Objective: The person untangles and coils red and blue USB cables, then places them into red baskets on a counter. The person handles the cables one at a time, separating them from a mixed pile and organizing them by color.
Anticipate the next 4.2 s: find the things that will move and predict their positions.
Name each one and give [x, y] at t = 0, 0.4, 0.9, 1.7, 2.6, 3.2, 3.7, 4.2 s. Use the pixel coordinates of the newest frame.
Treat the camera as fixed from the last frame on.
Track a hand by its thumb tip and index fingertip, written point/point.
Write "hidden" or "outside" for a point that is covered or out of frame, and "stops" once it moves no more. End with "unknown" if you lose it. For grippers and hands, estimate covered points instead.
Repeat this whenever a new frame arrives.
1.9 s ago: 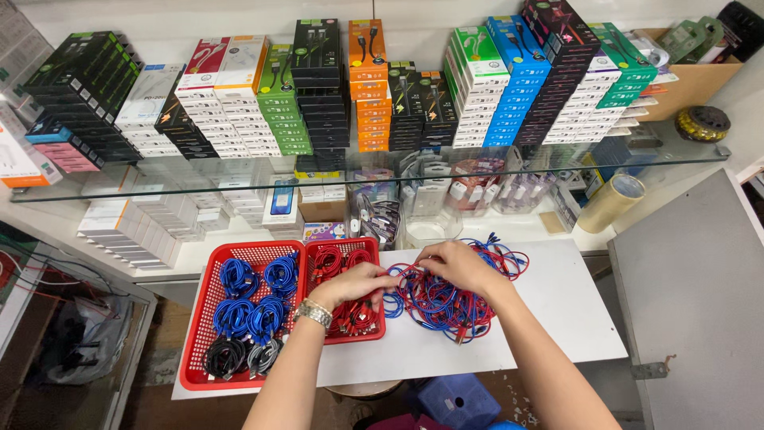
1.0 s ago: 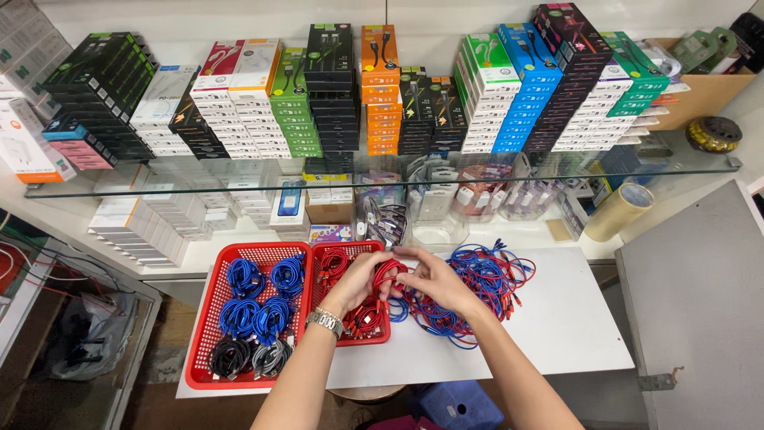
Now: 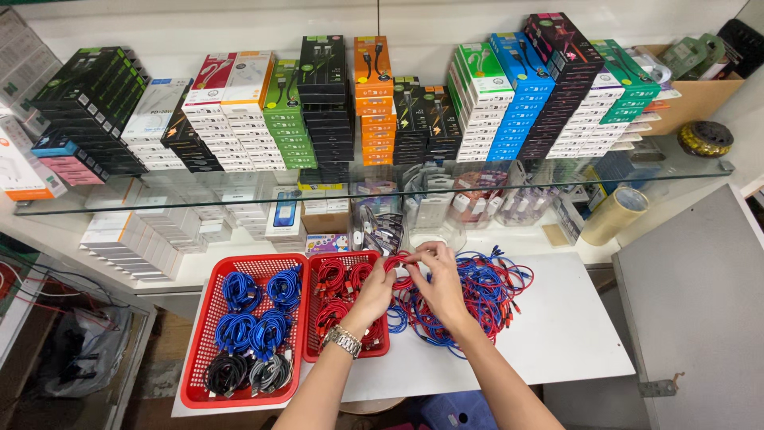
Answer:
red USB cable: [399, 269] [394, 268] [360, 286] hidden [376, 307] [376, 307] [376, 307] hidden
red USB cable: hidden hidden hidden hidden [461, 262] [445, 262] [407, 276] [404, 292]
left hand: [393, 269]/[391, 259] [390, 271]/[395, 261] [360, 287]/[354, 279] [385, 294]/[380, 284] [468, 278]/[459, 266] [452, 243]/[451, 253] [402, 257]/[401, 269] [389, 281]/[386, 282]
right hand: [410, 268]/[408, 259] [406, 279]/[398, 269] [377, 288]/[376, 289] [402, 283]/[405, 271] [467, 244]/[464, 242] [454, 287]/[453, 268] [502, 254]/[497, 257] [430, 320]/[436, 320]

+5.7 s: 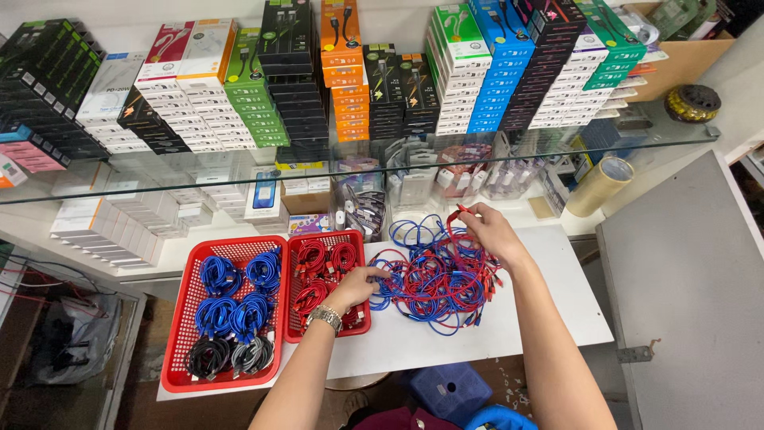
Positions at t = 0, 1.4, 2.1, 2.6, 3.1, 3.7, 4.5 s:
red USB cable: [455, 233] [394, 209] [374, 203] [454, 191] [398, 257] [371, 233] [384, 233]
left hand: [379, 287]/[389, 274] [410, 274]/[412, 258] [395, 253]/[390, 229] [375, 265]/[376, 266] [389, 252]/[397, 270] [343, 217]/[360, 218] [368, 223]/[379, 232]
right hand: [460, 213]/[457, 217] [415, 202]/[406, 205] [401, 217]/[392, 226] [502, 171]/[485, 175] [425, 249]/[423, 220] [402, 246]/[403, 249] [408, 241]/[399, 244]

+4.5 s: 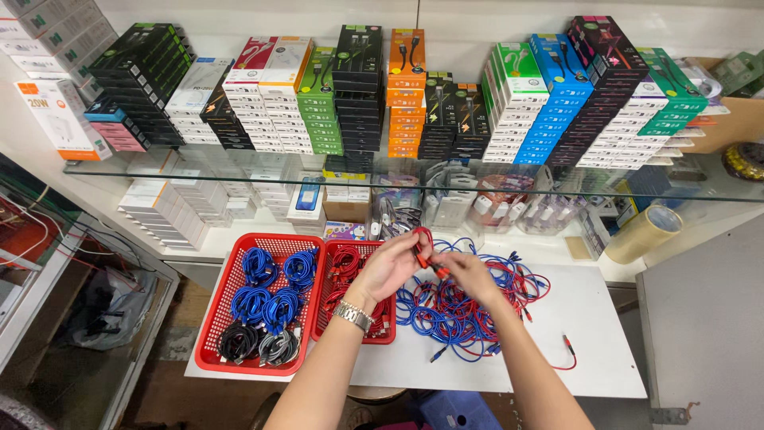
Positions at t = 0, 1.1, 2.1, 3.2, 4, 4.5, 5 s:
red USB cable: [424, 247] [399, 241] [381, 233] [384, 238] [405, 247] [415, 289] [430, 278]
left hand: [413, 235]/[422, 244] [413, 245]/[408, 248] [396, 247]/[388, 248] [401, 244]/[391, 246] [418, 248]/[410, 258] [430, 268]/[428, 295] [423, 277]/[417, 279]
right hand: [444, 259]/[434, 261] [420, 288]/[415, 288] [433, 288]/[431, 294] [421, 292]/[415, 300] [416, 298]/[413, 283] [432, 282]/[431, 295] [454, 275]/[454, 268]

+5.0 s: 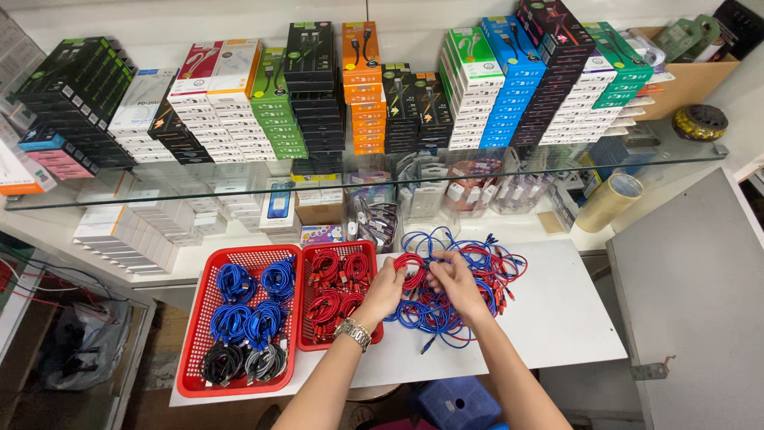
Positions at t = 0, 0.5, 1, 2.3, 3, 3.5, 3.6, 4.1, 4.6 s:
red USB cable: [409, 270] [410, 267] [413, 265] [350, 269] stops
blue USB cable: hidden hidden hidden hidden hidden [453, 259] [464, 248] [454, 242] [458, 254]
left hand: [403, 270]/[399, 273] [405, 268]/[398, 265] [408, 263]/[412, 262] [334, 273]/[332, 264] [412, 259]/[411, 254] [429, 272]/[435, 261] [437, 281]/[447, 270] [438, 250]/[444, 241] [453, 254]/[459, 256]
right hand: [433, 265]/[432, 257] [419, 269]/[419, 260] [434, 262]/[418, 257] [354, 257]/[356, 253] [453, 266]/[452, 264] [462, 264]/[468, 259] [466, 253]/[469, 248] [476, 239]/[462, 241] [472, 241]/[460, 245]

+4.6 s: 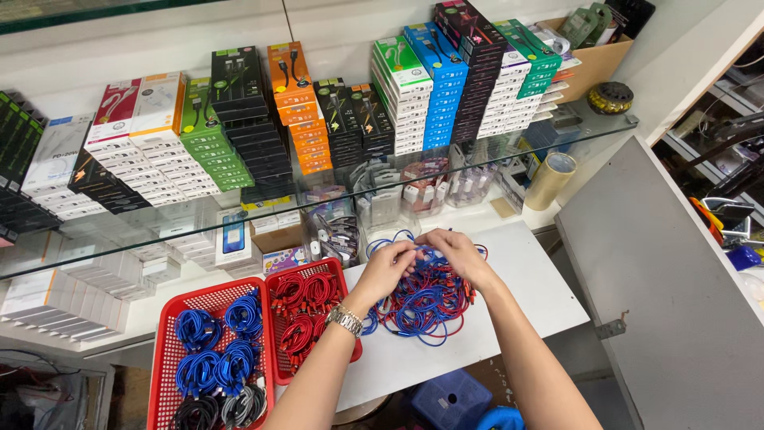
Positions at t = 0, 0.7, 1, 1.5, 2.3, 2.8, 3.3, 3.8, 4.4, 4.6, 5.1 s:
blue USB cable: [418, 251] [420, 245] [410, 253] [399, 242] [397, 243] [372, 236] [394, 239] [383, 242] [399, 248] [384, 245] [387, 251]
left hand: [413, 252]/[419, 253] [397, 247]/[400, 245] [388, 229]/[403, 249] [397, 237]/[412, 242] [402, 261]/[398, 254] [363, 234]/[368, 235] [378, 246]/[381, 247] [373, 242]/[372, 239] [377, 252]/[384, 252] [360, 237]/[367, 234] [368, 239]/[373, 240]
right hand: [429, 236]/[418, 242] [446, 252]/[447, 257] [419, 249]/[418, 257] [404, 278]/[410, 255] [409, 234]/[403, 241] [393, 268]/[398, 264] [429, 230]/[428, 228] [409, 245]/[413, 246] [454, 238]/[456, 238] [424, 306]/[426, 308] [396, 279]/[386, 285]

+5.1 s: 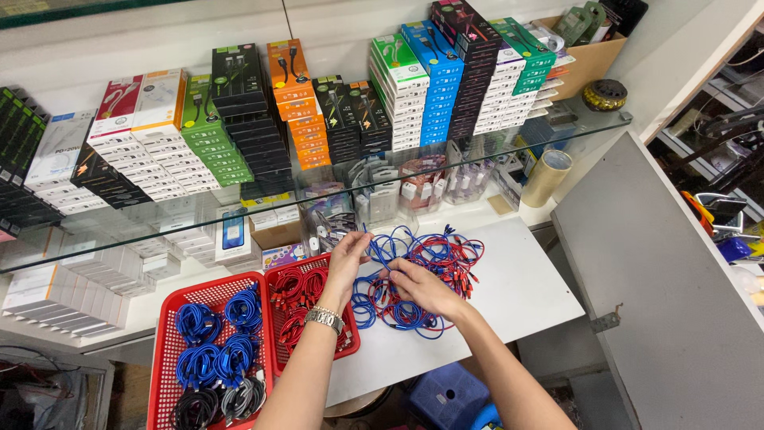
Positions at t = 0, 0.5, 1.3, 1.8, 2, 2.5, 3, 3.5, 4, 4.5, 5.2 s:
blue USB cable: [384, 248] [399, 243] [398, 261] [429, 254] [430, 244] [409, 255] [426, 254] [406, 246] [423, 241] [427, 251] [452, 230]
left hand: [366, 237]/[371, 238] [391, 249]/[384, 265] [386, 241]/[393, 244] [409, 280]/[412, 284] [406, 263]/[409, 270] [339, 233]/[346, 235] [425, 263]/[414, 254] [398, 255]/[393, 251] [369, 247]/[373, 247] [428, 265]/[428, 263] [375, 235]/[386, 245]
right hand: [394, 275]/[384, 282] [421, 245]/[415, 251] [407, 286]/[392, 286] [456, 228]/[460, 231] [449, 230]/[446, 226] [449, 267]/[449, 280] [436, 238]/[428, 247] [418, 242]/[417, 236] [462, 248]/[459, 252] [438, 238]/[424, 244] [490, 231]/[491, 236]

